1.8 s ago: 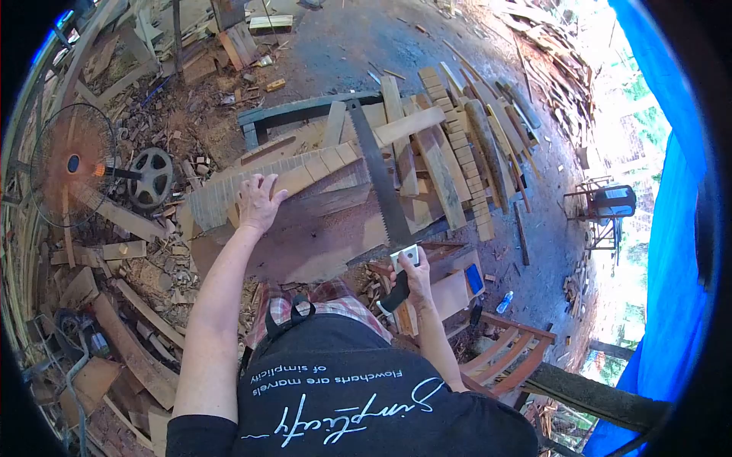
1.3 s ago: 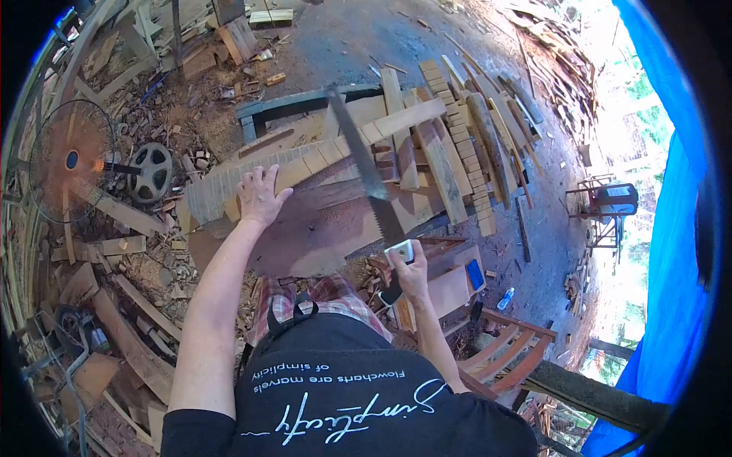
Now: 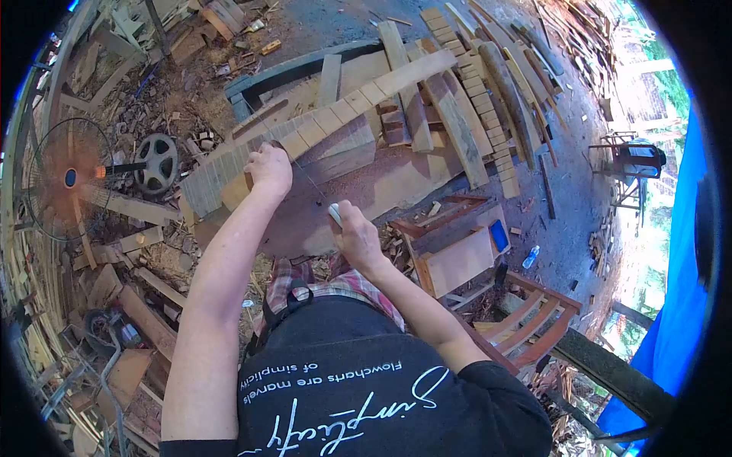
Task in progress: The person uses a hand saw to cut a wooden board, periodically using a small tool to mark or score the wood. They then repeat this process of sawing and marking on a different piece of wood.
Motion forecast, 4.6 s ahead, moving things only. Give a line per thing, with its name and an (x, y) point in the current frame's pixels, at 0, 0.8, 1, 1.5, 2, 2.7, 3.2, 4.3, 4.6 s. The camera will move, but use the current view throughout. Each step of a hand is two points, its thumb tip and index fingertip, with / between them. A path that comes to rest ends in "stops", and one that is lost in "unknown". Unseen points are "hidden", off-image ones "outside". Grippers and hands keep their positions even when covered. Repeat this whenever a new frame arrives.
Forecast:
hand saw with a long dark blade: (307, 179) (291, 157) (304, 172) (306, 177) (307, 173) (288, 151) (283, 142) (293, 153) (285, 145)
right hand: (332, 219)/(342, 214) (323, 206)/(332, 200) (338, 229)/(349, 222) (344, 237)/(353, 229) (342, 232)/(353, 224) (323, 201)/(334, 198) (317, 192)/(327, 185) (331, 214)/(342, 206) (319, 199)/(331, 191)

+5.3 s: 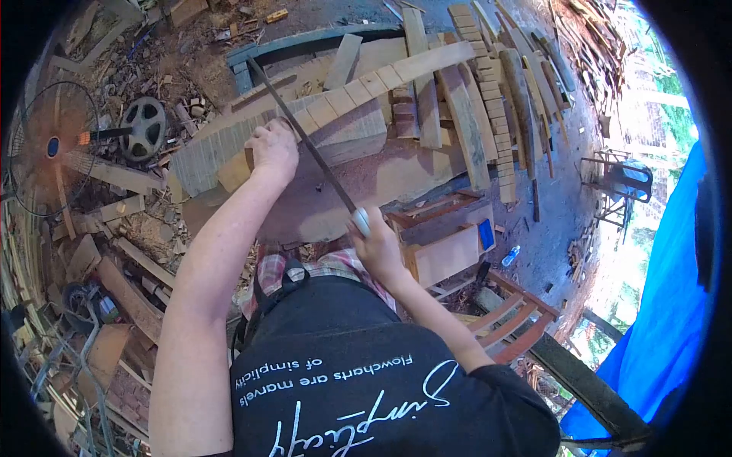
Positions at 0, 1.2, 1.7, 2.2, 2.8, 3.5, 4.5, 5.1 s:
hand saw with a long dark blade: (316, 158) (293, 123) (290, 116) (292, 122) (301, 133) (308, 141) (287, 113) (376, 208)
right hand: (346, 217)/(358, 210) (326, 181)/(338, 175) (326, 183)/(337, 176) (328, 183)/(338, 176) (335, 193)/(344, 186) (340, 203)/(349, 198) (327, 177)/(336, 175) (410, 285)/(417, 280)

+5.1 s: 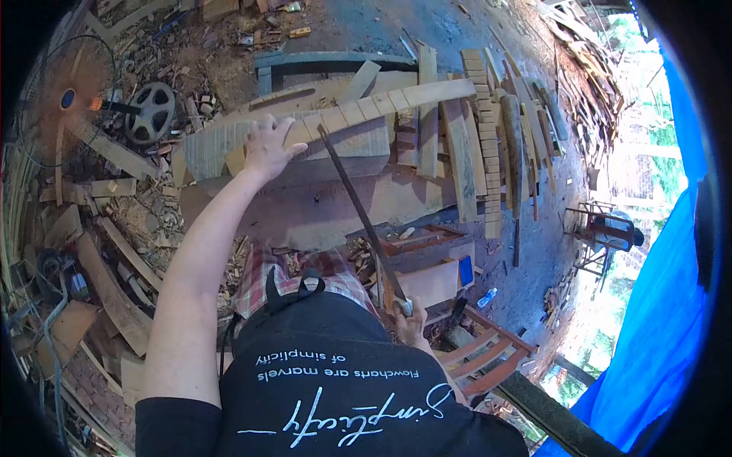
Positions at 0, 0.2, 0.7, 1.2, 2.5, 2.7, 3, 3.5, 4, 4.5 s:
hand saw with a long dark blade: (368, 226) (353, 180) (321, 144) (319, 147) (306, 115) (332, 171) (304, 112) (310, 125) (304, 116) (309, 123)
left hand: (301, 143)/(289, 122) (298, 127)/(285, 124) (285, 116)/(274, 120) stops
right hand: (392, 304)/(400, 300) (378, 259)/(387, 259) (344, 216)/(356, 212) (344, 220)/(354, 219) (329, 184)/(341, 180) (356, 242)/(366, 237) (329, 186)/(341, 182) (334, 204)/(345, 199) stops

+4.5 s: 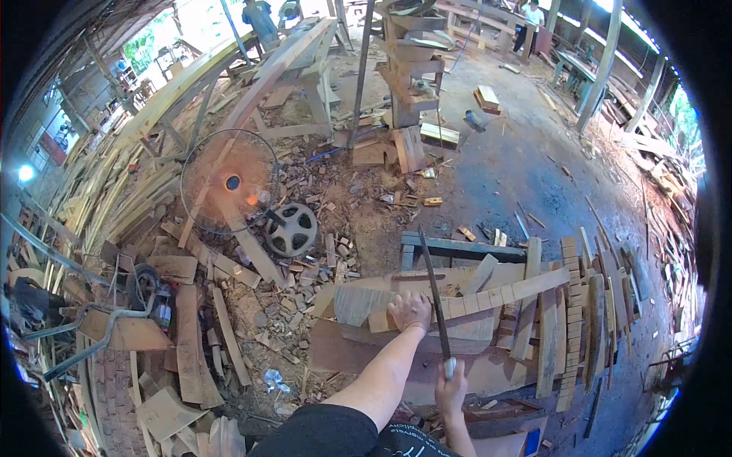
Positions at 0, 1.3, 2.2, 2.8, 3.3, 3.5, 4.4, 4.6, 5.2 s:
hand saw with a long dark blade: (438, 308) (437, 312) (440, 324) (436, 298) (436, 298) (443, 348) (438, 317) (442, 350) (438, 315)
right hand: (441, 372)/(451, 370) (441, 373)/(448, 374) (443, 384)/(449, 385) (440, 361)/(447, 363) (438, 359)/(447, 359) (444, 404)/(451, 402) (440, 379)/(447, 376) (443, 407)/(447, 405) (441, 374)/(449, 371)

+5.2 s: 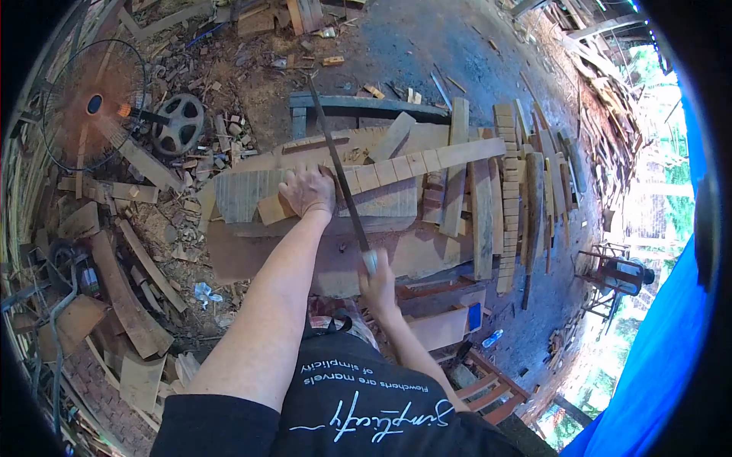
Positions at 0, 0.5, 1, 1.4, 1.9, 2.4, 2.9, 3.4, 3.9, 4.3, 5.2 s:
hand saw with a long dark blade: (345, 191) (344, 186) (345, 190) (366, 261) (364, 252) (357, 228) (353, 217) (354, 215) (351, 208) (339, 164) (427, 246)
left hand: (319, 169)/(312, 172) (320, 170)/(312, 171) (320, 167)/(313, 172) (320, 167)/(314, 170) (321, 163)/(314, 168) (320, 166)/(311, 169) (320, 165)/(312, 169) (319, 165)/(312, 169) (321, 164)/(313, 168) (322, 163)/(313, 166) (337, 208)/(324, 181)
right hand: (362, 264)/(371, 260) (360, 264)/(370, 260) (360, 260)/(369, 257) (374, 334)/(384, 325) (378, 325)/(388, 317) (369, 295)/(382, 291) (367, 290)/(380, 284) (364, 281)/(380, 280) (361, 277)/(376, 275) (350, 244)/(363, 239) (399, 326)/(402, 332)

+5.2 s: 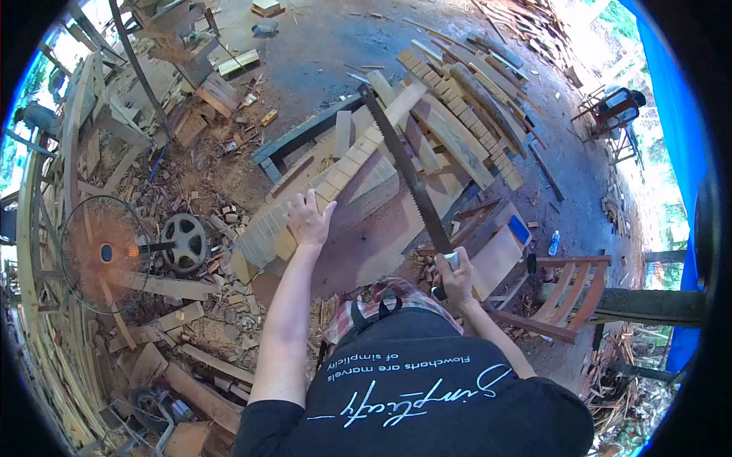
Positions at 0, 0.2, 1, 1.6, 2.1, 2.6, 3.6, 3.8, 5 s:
hand saw with a long dark blade: (413, 183) (413, 186) (387, 203) (408, 174) (403, 157) (387, 152) (373, 172) (374, 171) (365, 171)
long curved wooden board with saw cuts: (350, 163) (344, 175) (334, 196) (339, 189) (339, 189) (329, 195) (317, 198) stops
left hand: (333, 204)/(310, 192) (325, 220)/(304, 210) (320, 244)/(298, 226) (308, 212)/(304, 217) (314, 215)/(294, 215) (313, 234)/(289, 225) (335, 162)/(324, 165) (329, 157)/(322, 162) (328, 162)/(323, 166)
right hand: (438, 257)/(446, 262) (435, 256)/(442, 261) (419, 256)/(431, 258) (440, 224)/(450, 229) (438, 200)/(448, 205) (423, 194)/(432, 197) (417, 215)/(423, 209) (417, 210)/(423, 204) (407, 216)/(416, 209)

